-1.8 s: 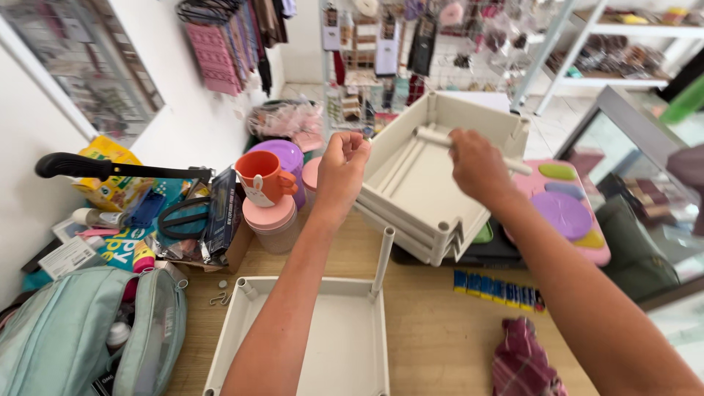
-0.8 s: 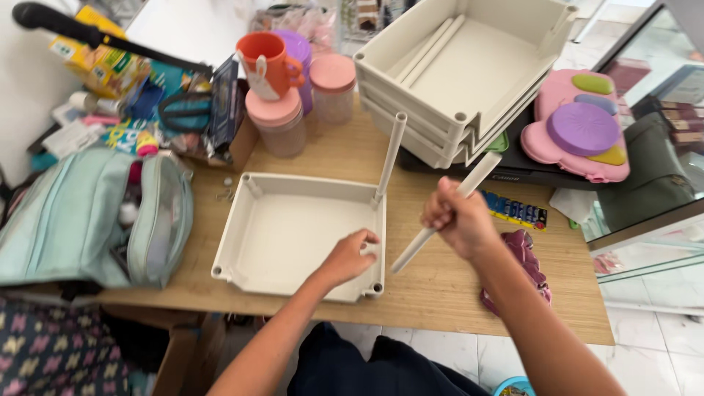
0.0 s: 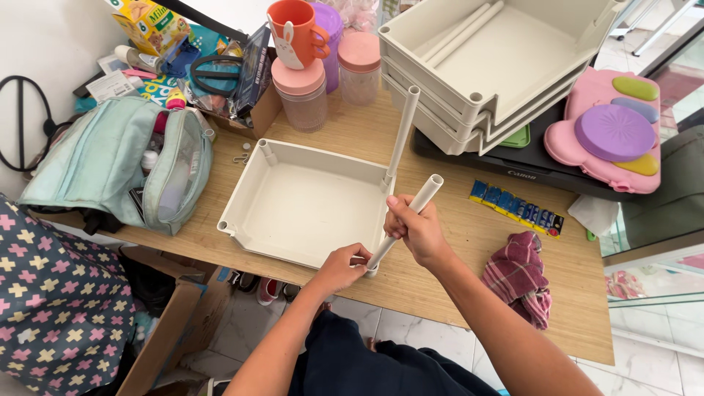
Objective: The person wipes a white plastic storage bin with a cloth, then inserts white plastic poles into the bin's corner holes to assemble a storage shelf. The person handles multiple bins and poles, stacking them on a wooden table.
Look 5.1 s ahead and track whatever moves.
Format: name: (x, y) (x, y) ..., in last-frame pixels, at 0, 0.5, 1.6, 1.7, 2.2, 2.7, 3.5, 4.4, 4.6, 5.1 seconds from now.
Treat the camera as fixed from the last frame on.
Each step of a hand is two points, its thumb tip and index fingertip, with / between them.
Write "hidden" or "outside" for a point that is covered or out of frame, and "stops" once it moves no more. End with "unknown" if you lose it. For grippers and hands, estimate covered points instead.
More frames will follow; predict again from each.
white plastic pole: (404, 223) (408, 223) (383, 243) (385, 245) (379, 252) stops
white plastic pole: (466, 34) (466, 34) (466, 34) (466, 34) (466, 34) (466, 34) (466, 34) (483, 27) outside outside
left hand: (366, 268)/(369, 262) (365, 267)/(368, 262) (366, 267)/(367, 261) (366, 268)/(367, 262) (347, 205)/(346, 201) outside (424, 28)/(431, 11) outside outside (238, 80)/(237, 73)
right hand: (394, 198)/(406, 221) (397, 195)/(410, 219) (360, 233)/(377, 252) (361, 231)/(377, 251) (383, 263)/(372, 214) (460, 70)/(463, 29) (468, 56)/(461, 39) (460, 39)/(451, 29) outside outside

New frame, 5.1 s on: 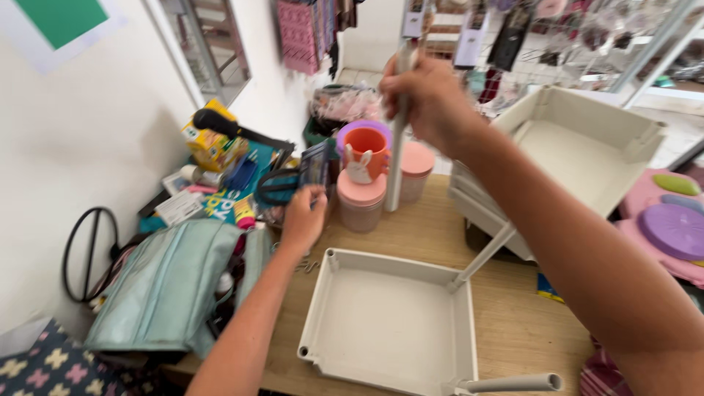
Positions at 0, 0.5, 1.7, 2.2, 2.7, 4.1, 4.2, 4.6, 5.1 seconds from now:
white plastic pole: (400, 126) (339, 198) (318, 213) (323, 219) hidden (320, 210) stops
white plastic pole: (511, 144) (511, 144) (511, 144) (511, 144) (511, 144) (520, 149) (534, 127) (510, 84) (401, 166)
left hand: (324, 200)/(320, 191) (330, 267)/(321, 244) (320, 274)/(321, 242) (325, 266)/(297, 232) (325, 154)/(291, 133) (466, 145)/(453, 132) (467, 143)/(455, 130) (432, 106)/(429, 92) (319, 187)/(323, 185)
right hand: (388, 80)/(392, 82) (334, 146)/(344, 172) (305, 177)/(315, 200) (303, 188)/(315, 206) (388, 167)/(389, 165) (508, 153)/(506, 142) (522, 135)/(517, 125) (494, 92)/(509, 83) (379, 129)/(396, 158)

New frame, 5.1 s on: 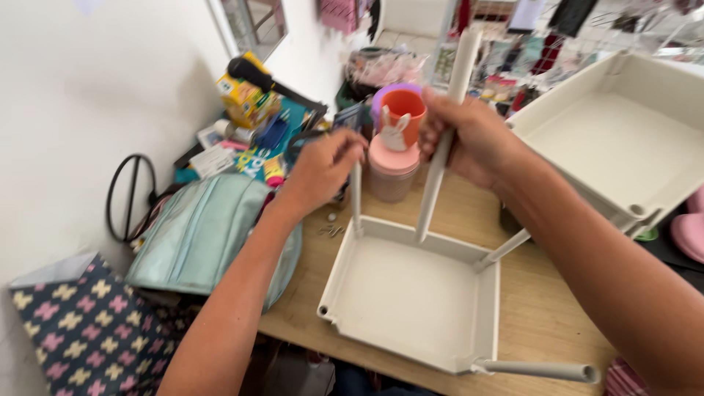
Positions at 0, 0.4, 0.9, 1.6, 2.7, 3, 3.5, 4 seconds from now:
white plastic pole: (447, 136) (344, 229) (316, 240) (314, 273) (320, 281) (317, 282) (322, 278) (322, 278)
left hand: (357, 151)/(360, 150) (322, 269)/(324, 263) (311, 294)/(313, 288) (314, 294)/(315, 290) (312, 294)/(315, 288) (310, 294)/(314, 289) (318, 299)/(321, 285) (336, 305)/(339, 290)
right hand: (430, 91)/(444, 125) (307, 210)/(324, 226) (282, 220)/(302, 235) (275, 274)/(299, 292) (277, 284)/(302, 297) (273, 283)/(297, 296) (372, 295)/(380, 274) (433, 296)/(437, 285)

